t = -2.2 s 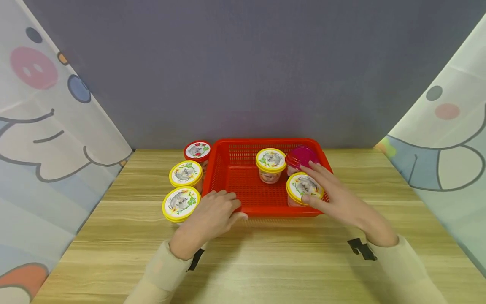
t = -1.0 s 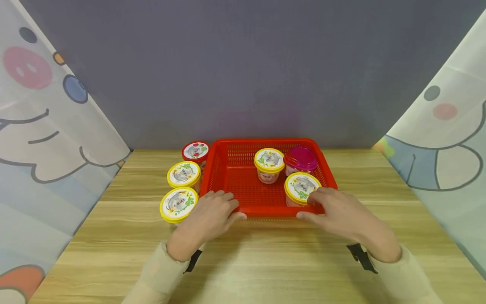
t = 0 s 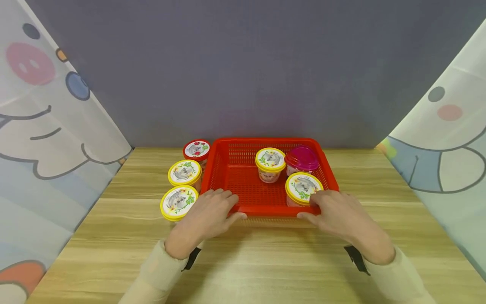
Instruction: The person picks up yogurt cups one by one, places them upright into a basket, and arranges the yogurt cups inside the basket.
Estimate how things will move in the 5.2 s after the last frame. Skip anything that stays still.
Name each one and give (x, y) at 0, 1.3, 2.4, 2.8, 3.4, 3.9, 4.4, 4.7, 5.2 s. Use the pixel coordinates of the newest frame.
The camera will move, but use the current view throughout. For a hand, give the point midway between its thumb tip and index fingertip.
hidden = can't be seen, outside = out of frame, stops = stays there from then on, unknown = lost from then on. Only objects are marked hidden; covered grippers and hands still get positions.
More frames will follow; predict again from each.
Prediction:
left hand: (237, 217) (224, 196) (192, 192) (193, 201) (193, 204) (191, 202) (189, 203) (189, 200) (186, 190)

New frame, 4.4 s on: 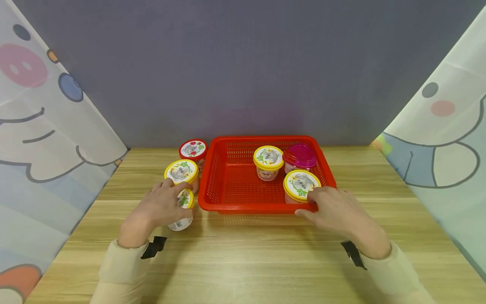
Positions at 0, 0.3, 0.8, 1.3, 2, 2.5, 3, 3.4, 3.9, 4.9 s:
yogurt cup with yellow lid: (180, 210) (179, 206) (179, 199) (179, 187) (187, 176) (199, 170) (218, 165) (234, 164) (248, 166) (256, 173)
left hand: (188, 203) (188, 200) (184, 190) (182, 180) (189, 167) (201, 162) (224, 160) (241, 159) (257, 160) (269, 169)

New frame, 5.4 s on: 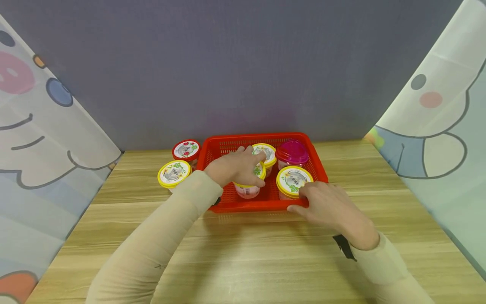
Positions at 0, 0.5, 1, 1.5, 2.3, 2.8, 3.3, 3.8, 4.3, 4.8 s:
yogurt cup with yellow lid: (249, 179) (254, 183) (258, 186) stops
left hand: (265, 172) (272, 179) (277, 185) (279, 187) (281, 174) unknown

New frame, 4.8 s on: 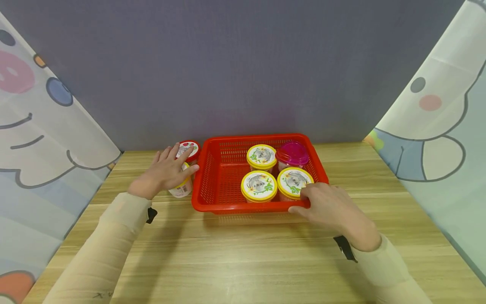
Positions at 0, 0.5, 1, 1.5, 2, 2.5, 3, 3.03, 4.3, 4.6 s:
yogurt cup with yellow lid: (179, 182) (179, 182) (179, 180) (179, 181) (180, 179) (179, 173) (180, 165) (180, 164) (199, 146) (208, 144)
left hand: (191, 157) (188, 165) (187, 170) (185, 170) (184, 169) (185, 160) (186, 152) (186, 151) (208, 129) (218, 128)

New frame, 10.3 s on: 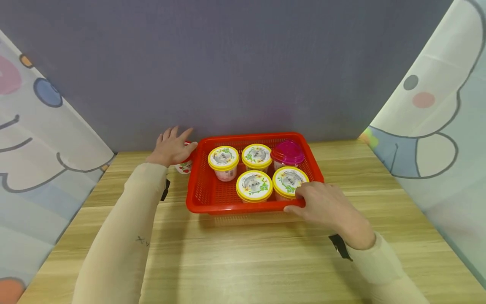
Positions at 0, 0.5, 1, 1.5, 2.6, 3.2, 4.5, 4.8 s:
yogurt cup with red lid: (182, 161) (182, 161) (183, 160) (182, 162) (177, 166) (177, 164) (186, 149) (195, 150)
left hand: (190, 135) (187, 143) (188, 147) (189, 148) (178, 153) (179, 155) (190, 140) (199, 144)

